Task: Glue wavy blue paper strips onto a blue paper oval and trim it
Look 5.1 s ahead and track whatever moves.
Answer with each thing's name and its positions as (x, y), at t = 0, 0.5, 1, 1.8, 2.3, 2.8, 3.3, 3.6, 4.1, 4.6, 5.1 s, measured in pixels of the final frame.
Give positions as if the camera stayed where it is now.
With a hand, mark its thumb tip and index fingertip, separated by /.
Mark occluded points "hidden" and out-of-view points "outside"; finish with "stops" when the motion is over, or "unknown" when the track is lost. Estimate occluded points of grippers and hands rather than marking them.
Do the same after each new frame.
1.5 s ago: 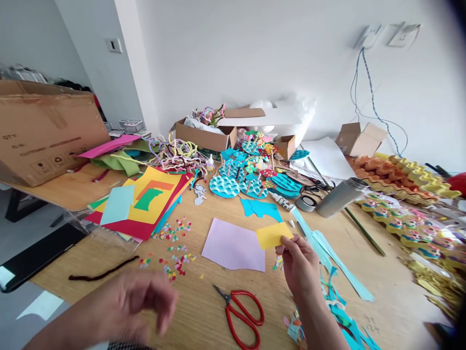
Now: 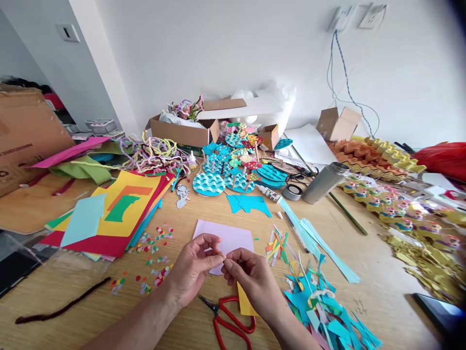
small yellow paper rectangle: (246, 300) (246, 300) (246, 300) (246, 300) (246, 300) (246, 300) (246, 300) (246, 300) (241, 299) (242, 297) (237, 274)
left hand: (226, 258)/(220, 242) (226, 258)/(219, 242) (226, 258)/(219, 243) (225, 258)/(218, 243) (211, 240)/(210, 234) (212, 242)/(211, 237) (214, 244)/(213, 239) (213, 247)/(213, 241) (211, 245)/(211, 240) (211, 244)/(212, 240) (217, 246)/(220, 241)
right hand: (224, 259)/(223, 269) (224, 258)/(223, 268) (224, 257)/(223, 269) (224, 258)/(224, 270) (261, 244)/(257, 245) (268, 249)/(253, 244) (277, 280)/(262, 282) (284, 303)/(274, 312) (247, 322)/(242, 287) (250, 318)/(245, 307) (257, 271)/(253, 275)

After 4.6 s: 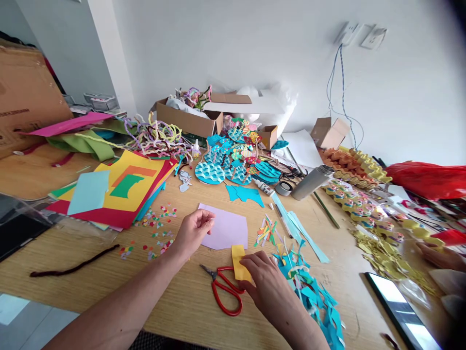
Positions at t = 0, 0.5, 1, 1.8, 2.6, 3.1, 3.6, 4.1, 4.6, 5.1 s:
small yellow paper rectangle: (240, 263) (240, 243) (225, 231) (150, 210) (89, 227) stops
small green paper scrap: (126, 186) (126, 186) (126, 186) (126, 186) (126, 186) (126, 186) (126, 186) (126, 186) (135, 178) (144, 171)
left hand: (216, 221)/(216, 218) (224, 222)/(224, 220) (222, 227)/(217, 230) (146, 211)/(139, 219) (128, 190)/(123, 189) (137, 187)/(134, 181) (134, 183)/(130, 178) (139, 187)/(135, 181) (137, 184)/(131, 178) (144, 173)/(143, 172)
right hand: (243, 282)/(240, 274) (256, 243)/(251, 247) (231, 228)/(231, 233) (236, 225)/(234, 229) (227, 235)/(229, 225) unknown

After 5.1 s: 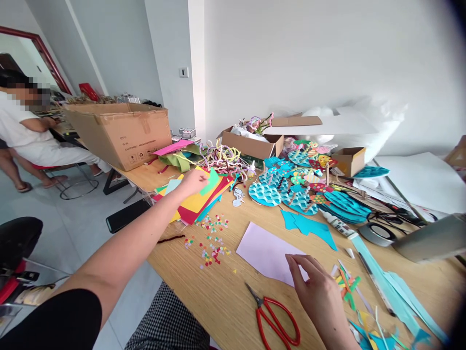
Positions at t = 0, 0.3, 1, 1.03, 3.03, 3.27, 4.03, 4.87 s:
small green paper scrap: (210, 183) (264, 260) (272, 252) (272, 251) (175, 215) stops
pale blue paper piece: (173, 186) (173, 186) (173, 186) (173, 186) (178, 185) (176, 184) (202, 193) (278, 191)
left hand: (210, 184)/(209, 183) (261, 259)/(262, 257) (267, 244)/(262, 248) (267, 243)/(261, 247) (182, 200)/(180, 196) (188, 196)/(186, 191) (199, 182)/(199, 184) (211, 201)/(209, 195)
right hand: (289, 260)/(286, 261) (278, 264)/(273, 255) (287, 257)/(287, 266) (288, 256)/(287, 266) unknown

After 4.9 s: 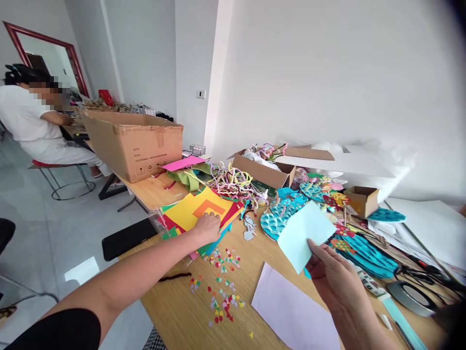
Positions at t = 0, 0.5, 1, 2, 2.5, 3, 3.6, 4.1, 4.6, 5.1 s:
pale blue paper piece: (306, 235) (285, 233) (277, 234) (176, 240) (174, 244) (186, 253) stops
orange L-shaped paper: (208, 205) (209, 204) (211, 202) (170, 186) (187, 212) (186, 239) (182, 247) (182, 249) (182, 249) (177, 234)
large yellow paper sheet: (199, 209) (199, 209) (199, 209) (199, 209) (199, 209) (199, 209) (199, 209) (199, 211) (201, 209) (186, 205)
right hand: (306, 242)/(311, 245) (287, 238)/(292, 241) (279, 237)/(284, 239) (181, 230)/(185, 231) (179, 232)/(178, 230) (215, 224)/(210, 221) (247, 224)/(243, 225) (201, 237)/(207, 219) (208, 234)/(205, 234) (197, 241)/(197, 243)

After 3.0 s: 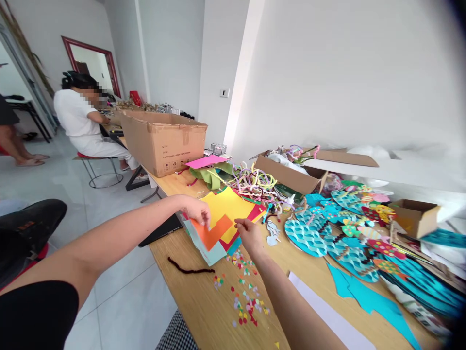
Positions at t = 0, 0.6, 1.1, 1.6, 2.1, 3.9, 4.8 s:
orange L-shaped paper: (210, 236) (207, 243) (207, 245) (207, 246) (207, 230) stops
large yellow paper sheet: (226, 209) (226, 209) (232, 212) (231, 210) (237, 209) (364, 343) (364, 343)
large red paper sheet: (253, 213) (253, 213) (253, 213) (253, 213) (253, 213) (253, 213) (236, 211)
left hand: (203, 227)/(208, 229) (195, 247)/(200, 248) (201, 247)/(202, 250) (202, 250)/(202, 251) (216, 219)/(224, 218) (242, 237)/(240, 231) (236, 236)/(232, 234)
right hand: (239, 225)/(233, 222) (276, 229)/(270, 230) (226, 236)/(231, 219) (232, 234)/(229, 234) (231, 241)/(229, 242) outside (242, 237)/(244, 243)

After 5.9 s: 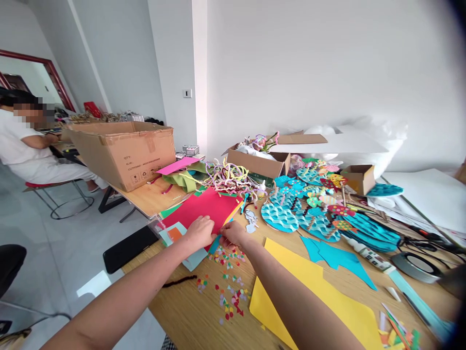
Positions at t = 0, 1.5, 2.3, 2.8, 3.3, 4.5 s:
large red paper sheet: (205, 210) (203, 208) (206, 214) (208, 214) (248, 216) (334, 316)
left hand: (214, 234)/(212, 232) (211, 229)/(206, 226) (196, 224)/(193, 230) (180, 243)/(198, 228) (184, 249)/(193, 229) (271, 258)/(264, 234)
right hand: (215, 230)/(217, 237) (209, 221)/(210, 224) (211, 205)/(212, 209) (218, 203)/(217, 207) (267, 198)/(267, 201) outside

